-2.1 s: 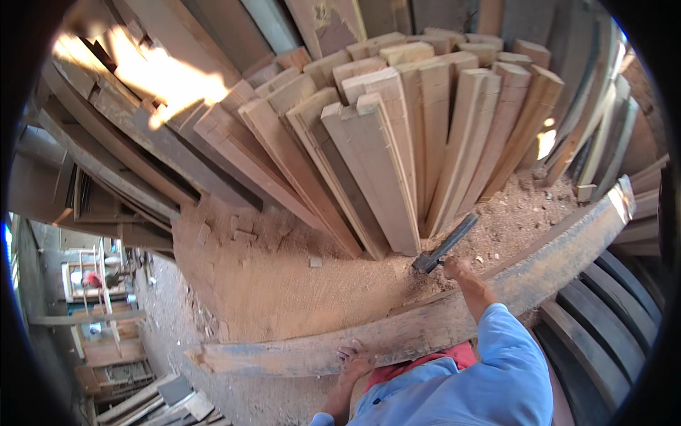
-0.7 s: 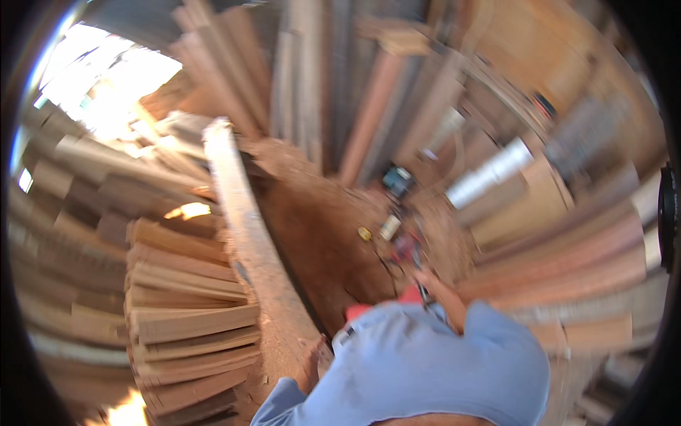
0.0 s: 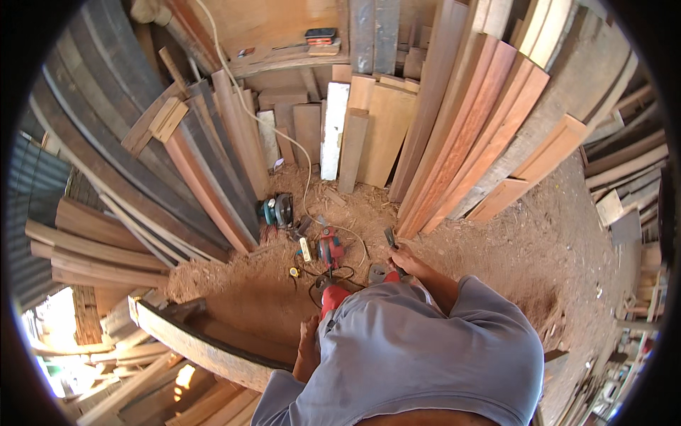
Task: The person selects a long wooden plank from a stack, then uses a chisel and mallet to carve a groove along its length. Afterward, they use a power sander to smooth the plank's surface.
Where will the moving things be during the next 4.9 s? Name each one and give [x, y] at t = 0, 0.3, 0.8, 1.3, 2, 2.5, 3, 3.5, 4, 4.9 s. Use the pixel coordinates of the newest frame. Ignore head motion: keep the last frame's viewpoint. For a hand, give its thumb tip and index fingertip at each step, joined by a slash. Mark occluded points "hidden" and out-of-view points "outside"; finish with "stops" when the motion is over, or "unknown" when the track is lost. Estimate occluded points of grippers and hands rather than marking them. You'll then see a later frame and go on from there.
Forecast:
dark-handled chisel: [395, 251] [396, 242] [398, 177] [417, 137] [407, 165] [417, 128] [417, 147] [415, 137] [401, 151] [403, 135]
left hand: [321, 319]/[320, 322] [323, 279]/[324, 279] [293, 303]/[292, 306] [349, 259]/[352, 261] [321, 274]/[322, 277] [327, 256]/[328, 262] [327, 260]/[328, 264] [325, 262]/[327, 265] [326, 258]/[326, 263] [337, 233]/[338, 237]
right hand: [387, 248]/[388, 252] [394, 233]/[392, 238] [406, 165]/[402, 167] [423, 123]/[419, 123] [416, 148]/[411, 151] [426, 109]/[427, 115] [427, 128]/[425, 132] [419, 120]/[423, 124] [409, 131]/[409, 133] [416, 127]/[414, 125]

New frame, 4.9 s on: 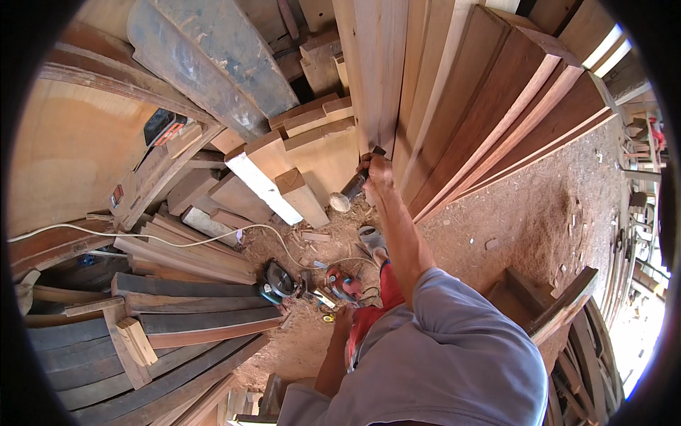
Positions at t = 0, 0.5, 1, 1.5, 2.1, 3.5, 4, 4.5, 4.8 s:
dark-handled chisel: [360, 178] [346, 162] [371, 192] [400, 256] [387, 196] [401, 181] [401, 179] [414, 182] [409, 175]
left hand: [351, 307]/[354, 307] [344, 305]/[347, 306] [347, 288]/[344, 286] [397, 154]/[384, 142] [336, 243]/[337, 244] [341, 296]/[343, 299] [343, 290]/[344, 291] [345, 296]/[348, 299] [346, 292]/[349, 293]
right hand: [369, 153]/[367, 154] [364, 129]/[364, 135] [381, 161]/[375, 160] [400, 229]/[395, 230] [382, 163]/[382, 152] [384, 148]/[381, 148] [384, 147]/[381, 145] [393, 150]/[387, 141] [392, 144]/[392, 141]

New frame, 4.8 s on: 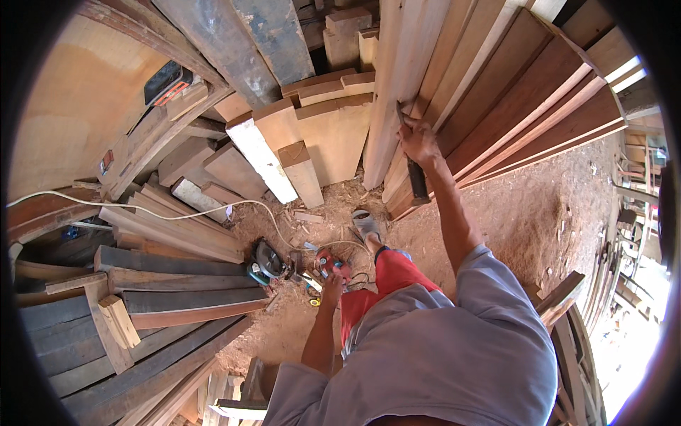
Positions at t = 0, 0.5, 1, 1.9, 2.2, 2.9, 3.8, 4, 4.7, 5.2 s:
dark-handled chisel: [412, 160] [404, 174] [417, 207] [322, 293] [315, 333] [427, 395] stops
left hand: [340, 276]/[343, 277] [336, 278]/[338, 277] [351, 275]/[350, 273] [390, 377]/[390, 385] [390, 377]/[392, 385] [391, 374]/[395, 382] [305, 397]/[313, 394] [288, 406]/[290, 399] [301, 407]/[303, 402] [296, 399]/[297, 394]
right hand: [401, 126]/[400, 123] [387, 145]/[386, 139] [370, 235]/[377, 225] [334, 339]/[337, 336] [333, 372]/[330, 367] outside [266, 412]/[265, 408] [252, 407]/[251, 402] outside outside

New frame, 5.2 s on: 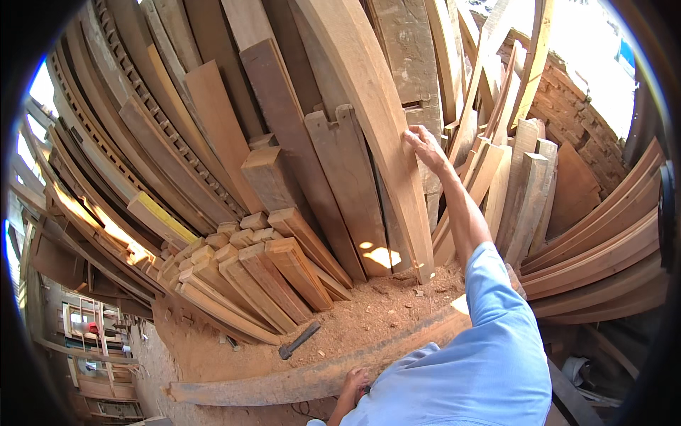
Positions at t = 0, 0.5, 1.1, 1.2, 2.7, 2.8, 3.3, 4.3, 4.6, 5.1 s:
long pale wooden plank: [381, 117] [368, 96] [316, 92] [286, 106] [271, 294] [269, 291] [286, 198] [304, 221] [453, 242] [492, 345]
left hand: [364, 369]/[365, 369] [378, 323]/[373, 319] [353, 204]/[326, 179] [344, 196]/[318, 171] [249, 316]/[233, 286] [251, 315]/[235, 283] [327, 293]/[307, 259] [341, 366]/[312, 334] [351, 352]/[341, 331] [339, 369]/[337, 347]
right hand: [404, 135]/[407, 129] [368, 142]/[394, 99] [362, 204]/[385, 156] [361, 221]/[382, 172] [426, 284]/[432, 260] [419, 285]/[425, 257] [368, 286]/[359, 259] [322, 390]/[312, 331] [402, 390]/[383, 324] [484, 368]/[471, 326]

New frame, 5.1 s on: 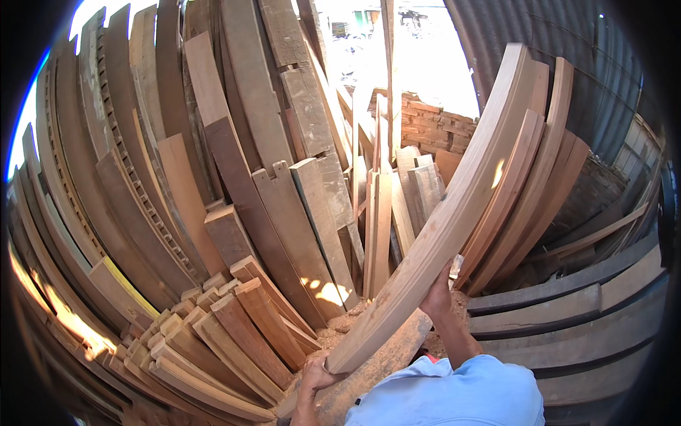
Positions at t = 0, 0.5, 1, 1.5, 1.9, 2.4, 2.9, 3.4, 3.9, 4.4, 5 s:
long pale wooden plank: [442, 240] [419, 300] [400, 339] [388, 346] [387, 348] [379, 348] [378, 350] [378, 350] [363, 376] [347, 393] [357, 383]
left hand: [348, 374]/[335, 359] [344, 391]/[335, 381] [346, 409]/[336, 405] [343, 415]/[332, 410] [348, 410]/[336, 402] [353, 400]/[338, 392] [364, 390]/[351, 375] [364, 383]/[353, 362] [347, 412]/[339, 391] outside/[318, 411] [359, 395]/[346, 386]
right hand: [452, 261]/[422, 249] [434, 298]/[414, 298] [410, 339]/[407, 347] [400, 344]/[403, 350] [390, 346]/[400, 350] [380, 345]/[389, 355] [383, 346]/[390, 358] [396, 356]/[404, 365] [411, 348]/[414, 357] [419, 336]/[417, 345] [415, 350]/[418, 358]

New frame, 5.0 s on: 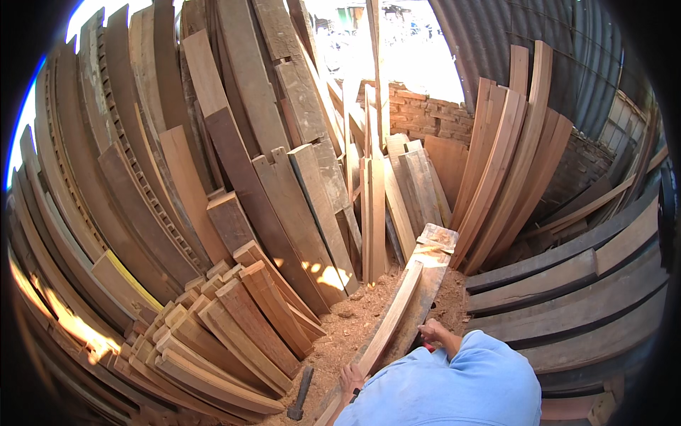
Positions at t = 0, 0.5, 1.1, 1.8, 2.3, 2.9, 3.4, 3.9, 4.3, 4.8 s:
long pale wooden plank: [364, 364] [363, 367] [363, 365] [369, 358] stops
right hand: [418, 327]/[422, 335] [406, 330]/[413, 338] [417, 326]/[421, 333] [426, 267]/[435, 264] [407, 274]/[416, 273] stops

